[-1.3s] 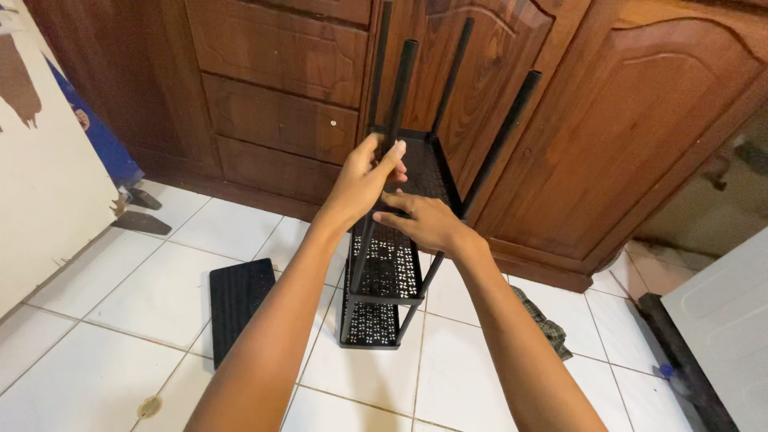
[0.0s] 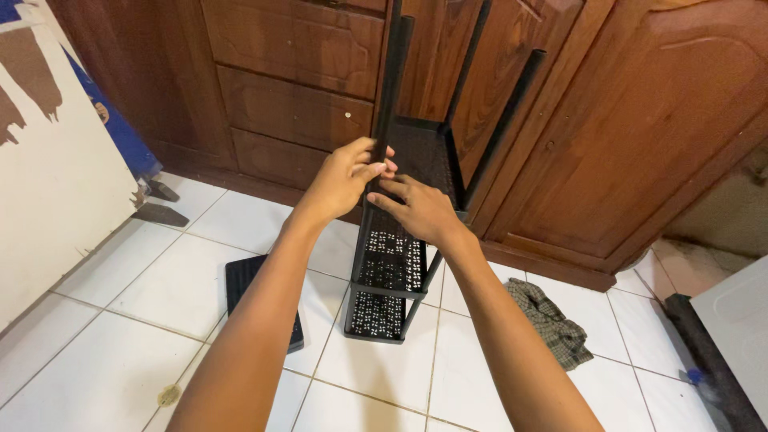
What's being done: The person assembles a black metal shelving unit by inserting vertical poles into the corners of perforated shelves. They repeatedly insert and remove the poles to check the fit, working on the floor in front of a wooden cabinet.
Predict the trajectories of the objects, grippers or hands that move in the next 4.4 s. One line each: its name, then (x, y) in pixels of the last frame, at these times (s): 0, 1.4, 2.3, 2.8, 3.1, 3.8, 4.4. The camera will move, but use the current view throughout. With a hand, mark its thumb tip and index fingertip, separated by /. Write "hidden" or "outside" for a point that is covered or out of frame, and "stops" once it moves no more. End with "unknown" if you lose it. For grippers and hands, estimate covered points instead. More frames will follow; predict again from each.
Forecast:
black metal pole: (389, 106) (386, 108) (384, 104) (384, 103) (382, 103) (376, 108) (371, 111)
left hand: (383, 166)/(390, 155) (379, 178)/(375, 159) (374, 170)/(381, 154) (381, 169)/(367, 147) (377, 171)/(384, 154) (389, 167)/(376, 168) (381, 116)/(360, 110)
right hand: (371, 199)/(383, 185) (370, 205)/(381, 186) (377, 204)/(378, 188) (375, 201)/(381, 187) (379, 203)/(378, 190) (369, 209)/(371, 190) (372, 218)/(370, 204)

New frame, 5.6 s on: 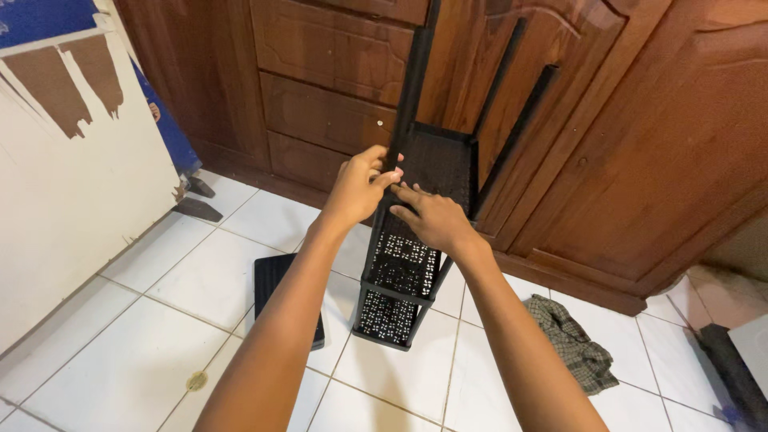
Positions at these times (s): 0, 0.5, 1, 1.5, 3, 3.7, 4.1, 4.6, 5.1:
left hand: (397, 175)/(396, 161) (393, 178)/(386, 163) (392, 177)/(393, 164) (394, 180)/(384, 161) (414, 127)/(418, 153) (400, 135)/(401, 147) (388, 170)/(383, 168) (393, 164)/(394, 148) (402, 162)/(379, 151)
right hand: (393, 209)/(396, 190) (394, 208)/(395, 195) (393, 207)/(394, 192) (394, 206)/(397, 183) (390, 228)/(382, 209) (386, 215)/(381, 190) (388, 208)/(385, 187) (394, 214)/(386, 191) (393, 215)/(386, 191)

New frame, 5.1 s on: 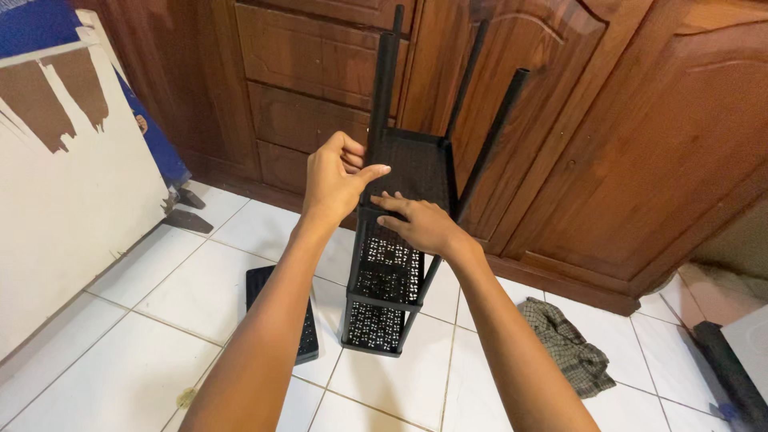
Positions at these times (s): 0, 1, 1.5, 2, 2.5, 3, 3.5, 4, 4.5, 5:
black metal pole: (377, 120) (391, 127) (387, 128) (393, 128) (387, 126) (395, 127) (388, 129) (353, 107) (336, 125) (343, 129)
left hand: (387, 168)/(363, 158) (370, 172)/(374, 163) (369, 199)/(377, 190) (369, 200)/(377, 190) (373, 196)/(379, 191) (375, 198)/(381, 194) (387, 158)/(396, 148) (370, 125)/(369, 113) (349, 136)/(348, 125) (353, 144)/(352, 132)
right hand: (380, 222)/(373, 198) (377, 183)/(390, 176) (381, 186)/(377, 172) (376, 185)/(388, 179) (375, 183)/(377, 173) (382, 181)/(392, 175) (376, 190)/(386, 179) (384, 230)/(385, 219) (381, 220)/(388, 215) (386, 226)/(388, 214)

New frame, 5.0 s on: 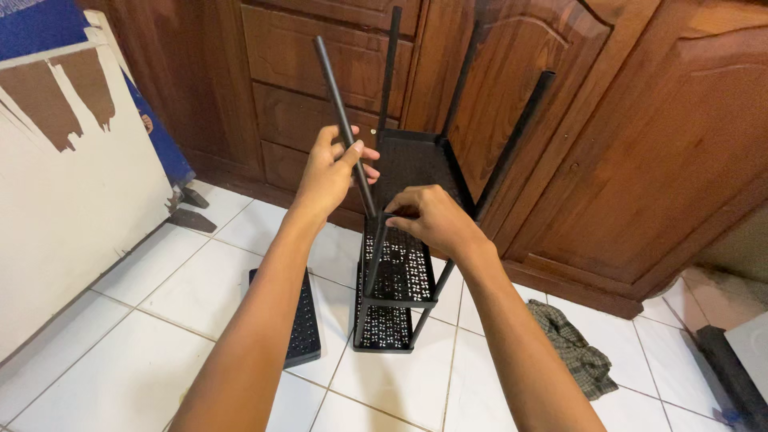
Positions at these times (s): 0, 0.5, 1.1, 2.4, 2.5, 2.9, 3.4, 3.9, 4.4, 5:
black metal pole: (346, 130) (368, 132) (381, 143) (381, 150) (379, 152) (410, 146) (360, 129) (370, 133) (429, 168) (368, 174)
left hand: (356, 144)/(355, 133) (370, 149)/(373, 148) (378, 160)/(390, 143) (383, 140)/(392, 171) (386, 137)/(390, 176) (398, 179)/(395, 163) (323, 116)/(320, 102) (315, 74)/(355, 97) (444, 197)/(453, 176) (344, 168)/(337, 142)
right hand: (389, 226)/(390, 214) (389, 223)/(393, 206) (407, 171)/(391, 171) (402, 115)/(386, 92) (397, 119)/(376, 96) (457, 98)/(454, 77) (436, 148)/(430, 138) (394, 185)/(388, 176) (411, 177)/(406, 172) (399, 194)/(401, 179)

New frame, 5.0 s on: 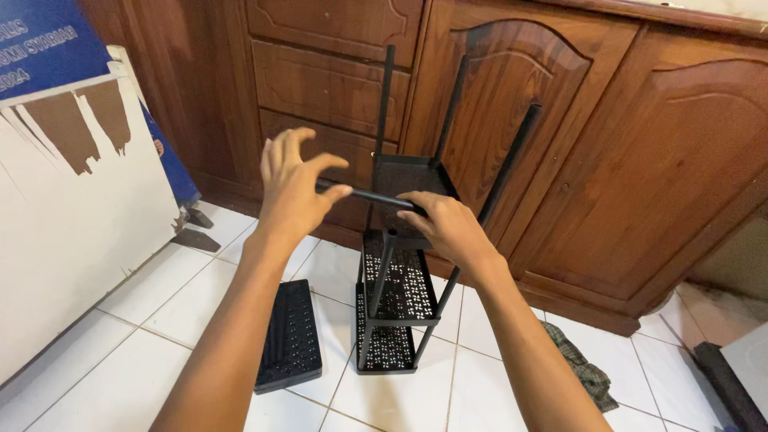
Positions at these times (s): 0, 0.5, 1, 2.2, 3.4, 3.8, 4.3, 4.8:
black metal pole: (370, 197) (374, 198) (387, 204) (343, 180) (292, 290) (303, 319) (301, 330) (292, 326)
left hand: (348, 191)/(341, 168) (363, 216)/(354, 218) (387, 224)/(381, 224) (348, 188)/(349, 179) (287, 302)/(282, 282) (287, 342)/(288, 327) (279, 365)/(279, 339) (280, 363)/(282, 336)
right hand: (399, 215)/(401, 201) (399, 227)/(434, 184) (386, 240)/(387, 223) (351, 228)/(351, 199) (286, 309)/(296, 276) (297, 332)/(307, 307) (296, 346)/(306, 325) (290, 349)/(293, 320)

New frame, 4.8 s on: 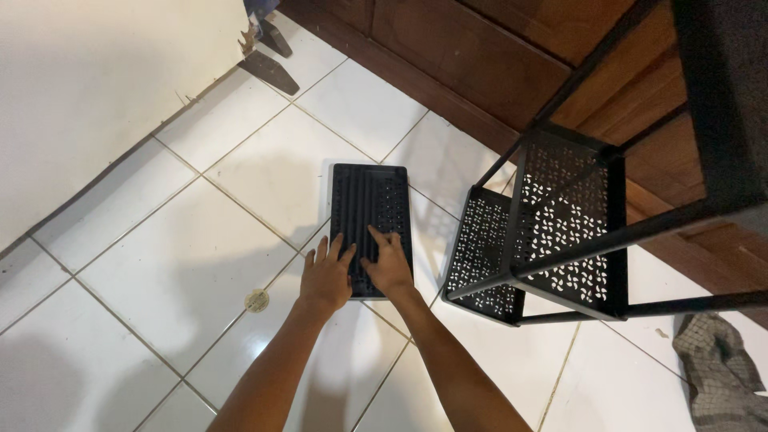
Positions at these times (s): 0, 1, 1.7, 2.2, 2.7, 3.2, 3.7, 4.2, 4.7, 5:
left hand: (348, 279)/(354, 242) (356, 279)/(348, 253) (348, 293)/(351, 244) (353, 281)/(344, 239) (350, 284)/(349, 243) (353, 282)/(351, 240) (352, 272)/(350, 231) (359, 253)/(357, 202) (496, 308)/(531, 221) (691, 340)/outside
right hand: (363, 262)/(371, 224) (358, 278)/(359, 239) (360, 283)/(371, 235) (358, 282)/(369, 236) (359, 281)/(370, 236) (358, 280)/(369, 233) (366, 280)/(374, 226) (412, 268)/(431, 193) (559, 384)/(650, 228) unknown

